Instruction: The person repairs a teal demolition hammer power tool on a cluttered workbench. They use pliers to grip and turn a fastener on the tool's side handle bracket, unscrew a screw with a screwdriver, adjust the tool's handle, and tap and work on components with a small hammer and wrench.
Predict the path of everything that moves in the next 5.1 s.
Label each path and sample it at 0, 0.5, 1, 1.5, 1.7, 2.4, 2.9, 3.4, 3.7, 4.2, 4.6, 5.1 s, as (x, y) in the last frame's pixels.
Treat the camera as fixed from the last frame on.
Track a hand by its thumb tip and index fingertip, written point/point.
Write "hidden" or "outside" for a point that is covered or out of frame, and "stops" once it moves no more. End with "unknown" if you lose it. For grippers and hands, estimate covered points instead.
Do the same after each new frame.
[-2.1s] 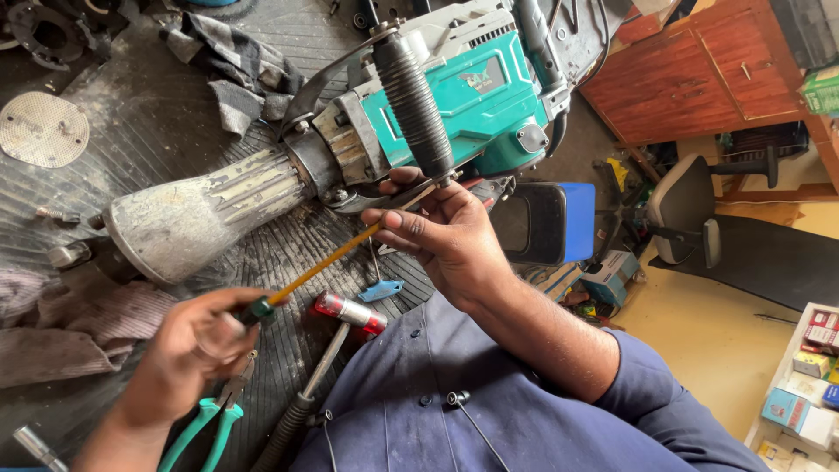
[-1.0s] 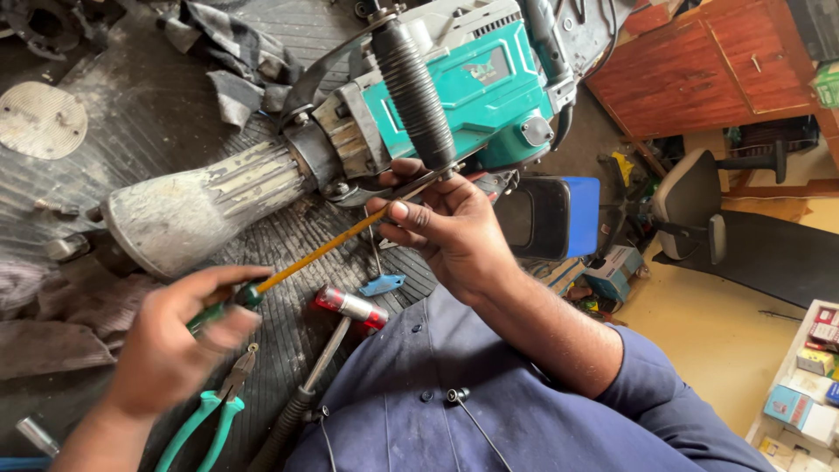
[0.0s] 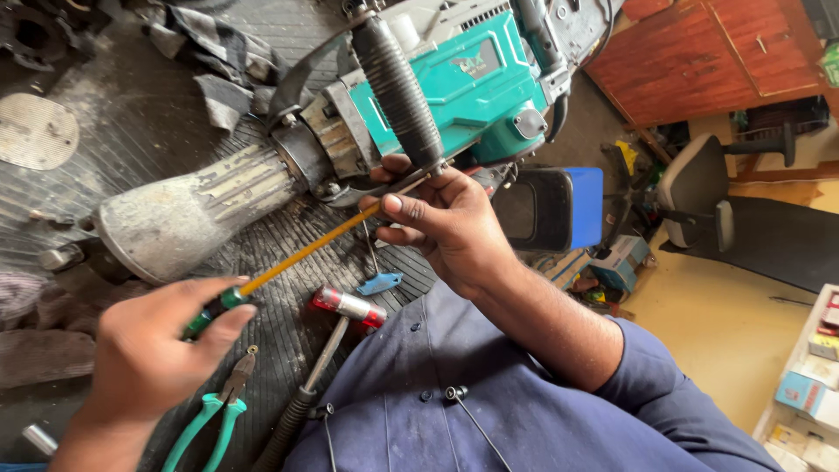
left hand: (234, 317)/(226, 288) (252, 306)/(231, 279) (246, 307)/(225, 282) (235, 309)/(232, 276) (246, 320)/(229, 270) (243, 320)/(235, 274) (228, 312)/(234, 271) (257, 305)/(223, 284) (243, 304)/(258, 311) (217, 302)/(235, 276) (229, 311)/(230, 280) (226, 293)/(226, 255)

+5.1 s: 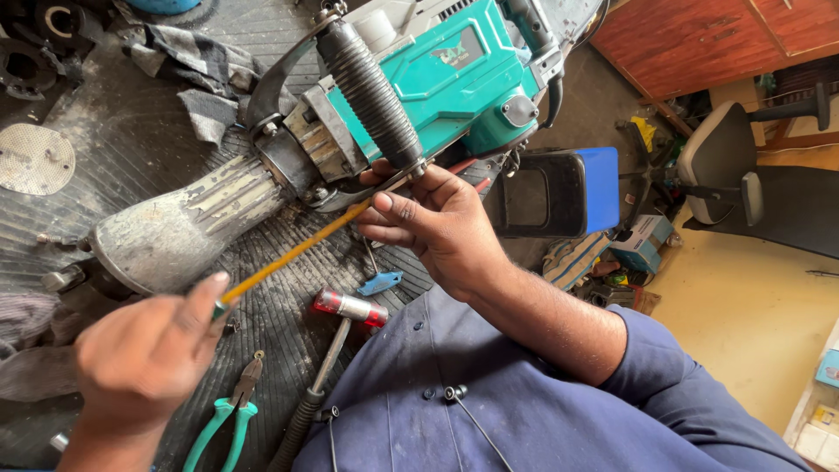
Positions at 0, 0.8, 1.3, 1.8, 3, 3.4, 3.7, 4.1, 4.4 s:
yellow-shaft screwdriver with green handle: (275, 265) (274, 269) (281, 266) (274, 261) (395, 302) (349, 385) (330, 421) outside (284, 301)
teal demolition hammer: (351, 125) (351, 125) (351, 125) (351, 125) (357, 136) (409, 165) (415, 183) (404, 178) (401, 173)
small red-headed hammer: (330, 354) (330, 354) (330, 354) (330, 354) (334, 353) (316, 393) (305, 419) outside outside
left hand: (224, 303)/(221, 267) (238, 310)/(218, 279) (227, 309)/(259, 304) (233, 308)/(221, 273) (370, 350)/(341, 321) (316, 418)/(302, 385) (285, 464)/(283, 426) outside (301, 360)/(273, 351)
right hand: (388, 199)/(377, 168) (386, 196)/(378, 165) (388, 197)/(380, 167) (386, 199)/(378, 167) (291, 81)/(264, 141) (289, 91)/(289, 152) (279, 120)/(292, 175) (342, 179)/(334, 106) (341, 155)/(315, 74)

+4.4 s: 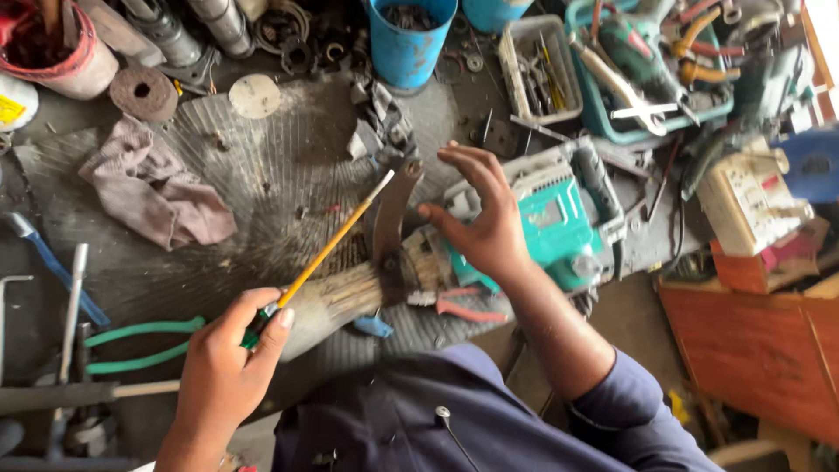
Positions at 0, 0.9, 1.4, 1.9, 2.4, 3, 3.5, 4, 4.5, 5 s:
yellow-shaft screwdriver with green handle: (309, 270) (324, 276) (328, 279) (325, 278) (326, 270) (313, 278) (313, 275) (319, 277) (321, 256) (235, 256)
left hand: (284, 317)/(272, 296) (287, 298)/(291, 275) (285, 300)/(293, 281) (284, 296)/(291, 279) (292, 283)/(298, 263) (250, 292)/(279, 269) (284, 282)/(271, 260) (269, 283)/(301, 284) (288, 265)/(293, 236) (214, 304)/(207, 271)
right hand: (422, 207)/(444, 153) (399, 188)/(420, 143) (399, 188)/(418, 143) (399, 189)/(417, 142) (403, 204)/(413, 148) (404, 205)/(436, 164) (405, 206)/(425, 163) (404, 206)/(426, 164) (405, 200)/(427, 159) (458, 312)/(470, 309)

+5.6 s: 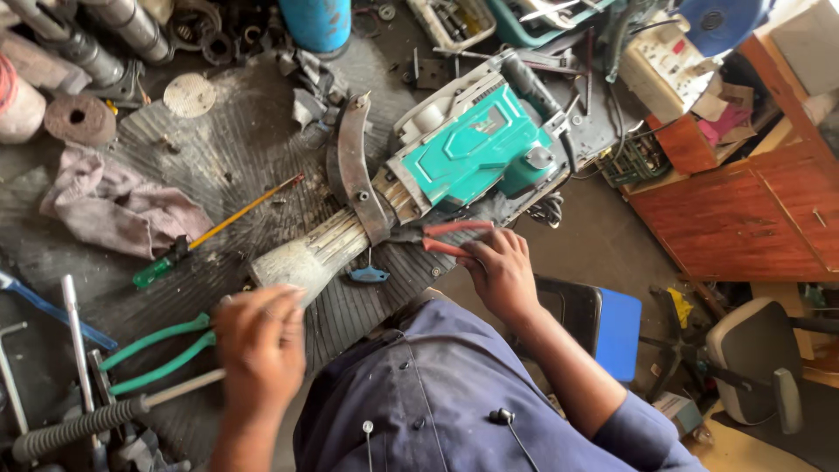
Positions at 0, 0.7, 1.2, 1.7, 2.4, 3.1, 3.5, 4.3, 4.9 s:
red-handled pliers: (438, 237) (441, 236) (435, 185) (453, 132) (501, 107) (488, 115) (485, 118) (467, 141) (456, 174)
left hand: (302, 306)/(298, 294) (480, 247)/(456, 206) (492, 162)/(436, 134) (506, 123)/(430, 95) (364, 145)/(335, 117) (366, 121)/(348, 103) (364, 118)/(355, 106) (358, 111)/(348, 115) (365, 127)/(342, 125)
right hand: (463, 258)/(467, 246) (501, 251)/(497, 233) (513, 168)/(499, 186) (558, 38)/(538, 28) (578, 14)/(533, 44) (568, 27)/(533, 59) (566, 36)/(533, 67) (547, 46)/(512, 80) (511, 104)/(501, 66)

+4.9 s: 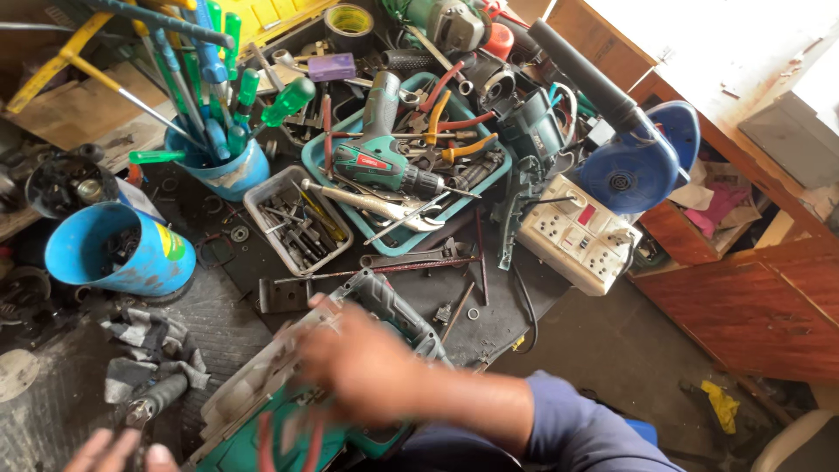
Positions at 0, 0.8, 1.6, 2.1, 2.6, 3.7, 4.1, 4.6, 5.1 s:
red-handled pliers: (288, 448) outside stops
small silver wrench: hidden hidden (250, 430) outside (103, 430) (118, 417) (101, 383) hidden hidden
left hand: (156, 427)/(133, 425) outside/(173, 469) outside/(199, 468) (95, 470)/outside (115, 426)/(90, 429) (99, 452)/(105, 447) (89, 401)/(102, 382) (122, 440)/(94, 437) outside
right hand: (312, 398)/(291, 359) (396, 146)/(389, 129) (322, 397)/(305, 395) (259, 435)/(232, 411) (257, 432)/(236, 411) (256, 436)/(234, 413) (247, 424)/(229, 390) (388, 208)/(399, 178) (349, 391)/(330, 368)

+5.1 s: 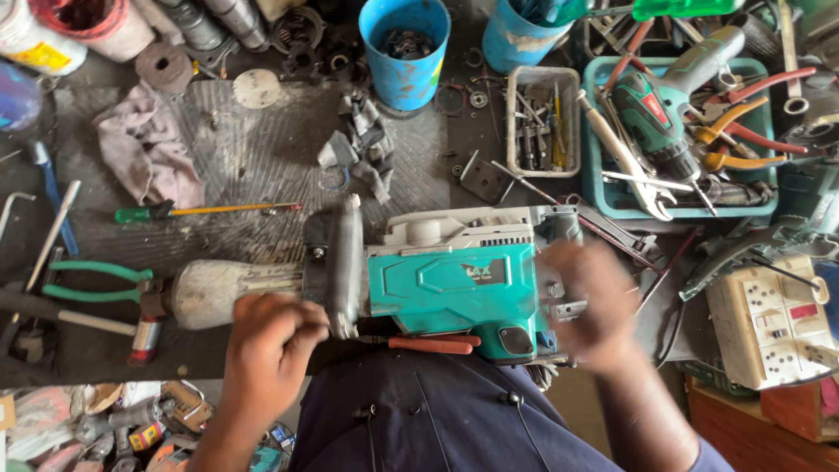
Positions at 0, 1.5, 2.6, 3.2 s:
red-handled pliers: (416, 344) (521, 383) outside outside
left hand: (322, 321)/(317, 316) (298, 383)/(299, 371) outside/(302, 441) (298, 465)/(306, 429)
right hand: (536, 295)/(547, 267) (516, 425)/(480, 380) outside/(334, 469) outside

